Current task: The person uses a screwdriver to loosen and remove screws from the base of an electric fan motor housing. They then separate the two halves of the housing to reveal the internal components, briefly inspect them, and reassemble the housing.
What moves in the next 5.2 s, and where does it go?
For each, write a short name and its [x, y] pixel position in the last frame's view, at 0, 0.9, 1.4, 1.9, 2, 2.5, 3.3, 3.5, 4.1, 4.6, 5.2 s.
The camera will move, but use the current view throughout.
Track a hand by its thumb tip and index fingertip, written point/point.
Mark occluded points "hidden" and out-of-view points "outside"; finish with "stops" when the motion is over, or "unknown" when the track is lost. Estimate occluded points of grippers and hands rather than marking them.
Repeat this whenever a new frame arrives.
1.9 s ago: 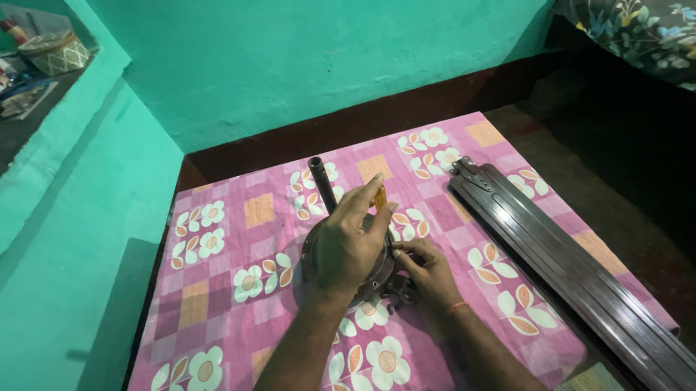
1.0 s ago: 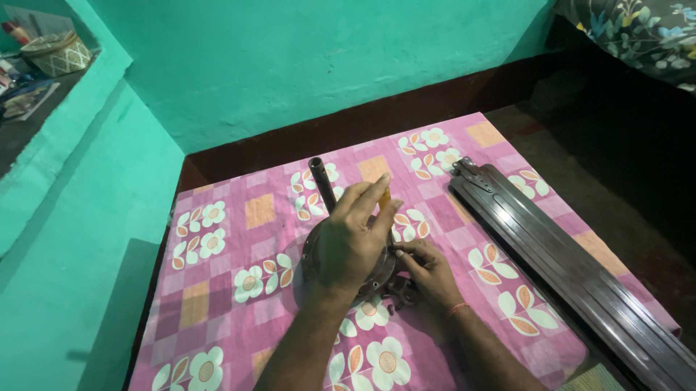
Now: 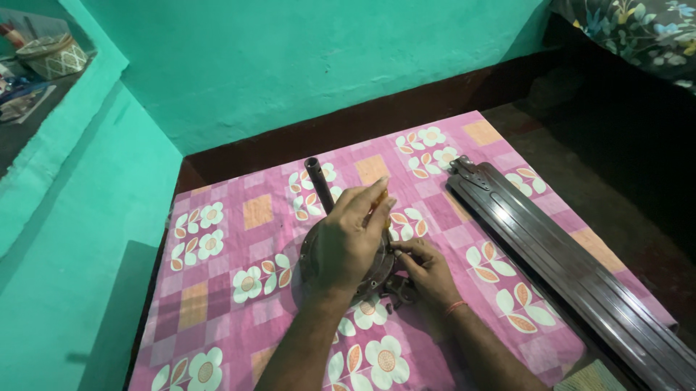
left hand: [391, 202]/[385, 182] [387, 199]/[381, 175] [387, 198]/[383, 172] [390, 201]/[388, 176] [392, 199]/[391, 173] [393, 202]/[389, 174] [390, 196]/[388, 169] [394, 199]/[392, 172] [393, 195]/[388, 171] [397, 203]/[390, 172] [399, 196]/[396, 169]

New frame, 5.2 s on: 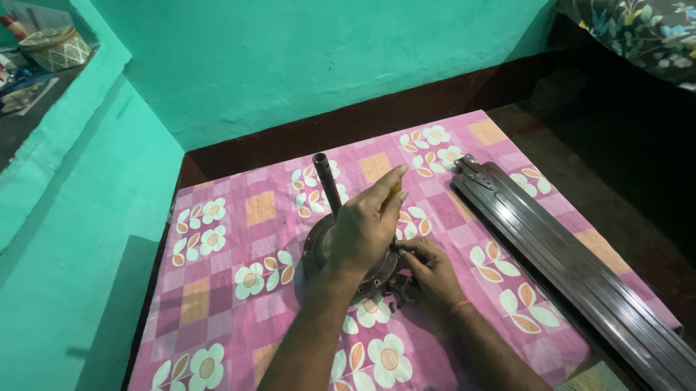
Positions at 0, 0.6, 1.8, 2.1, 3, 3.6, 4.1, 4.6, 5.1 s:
yellow-handled screwdriver: [396, 206] [397, 207] [278, 280] [274, 282] [284, 284] [298, 289] stops
small off-white plastic connector bracket: hidden hidden [389, 288] [389, 288] [395, 284] [411, 281] [413, 275] [417, 273] [384, 276]
left hand: [405, 193]/[403, 165] [403, 197]/[403, 169] [250, 265]/[235, 248] [250, 271]/[240, 259] [259, 273]/[251, 262] [285, 270]/[273, 265] [396, 296]/[394, 293] [408, 291]/[403, 288] [371, 283]/[367, 275]
right hand: [403, 254]/[396, 247] [404, 254]/[396, 246] [403, 306]/[408, 276] [395, 312]/[397, 287] [401, 300]/[405, 285] [413, 292]/[412, 279] [418, 282]/[417, 272] [423, 280]/[420, 267] [395, 282]/[389, 269]

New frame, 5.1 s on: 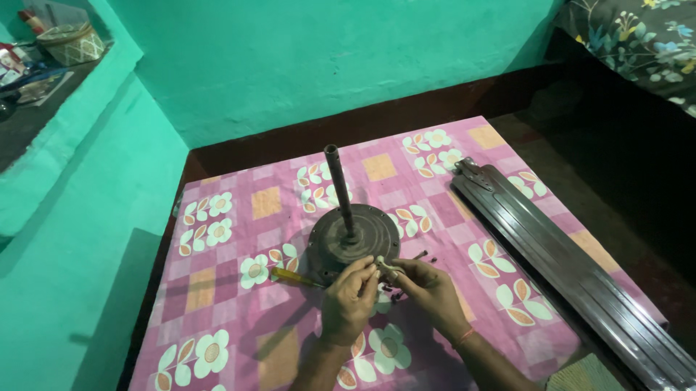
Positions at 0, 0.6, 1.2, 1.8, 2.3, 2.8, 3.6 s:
small off-white plastic connector bracket: [387, 268] [366, 267] [358, 265] [352, 266] [352, 270] [351, 270] [347, 276]
left hand: [376, 273]/[372, 266] [351, 282]/[344, 276] [350, 281]/[347, 269] [347, 280]/[343, 271] [344, 281]/[335, 266] [340, 280]/[335, 267] [337, 289]/[329, 273]
right hand: [398, 275]/[392, 263] [378, 280]/[378, 268] [367, 277]/[368, 269] [361, 277]/[363, 272] [364, 278]/[363, 273] [358, 281]/[362, 275] [355, 297]/[356, 286]

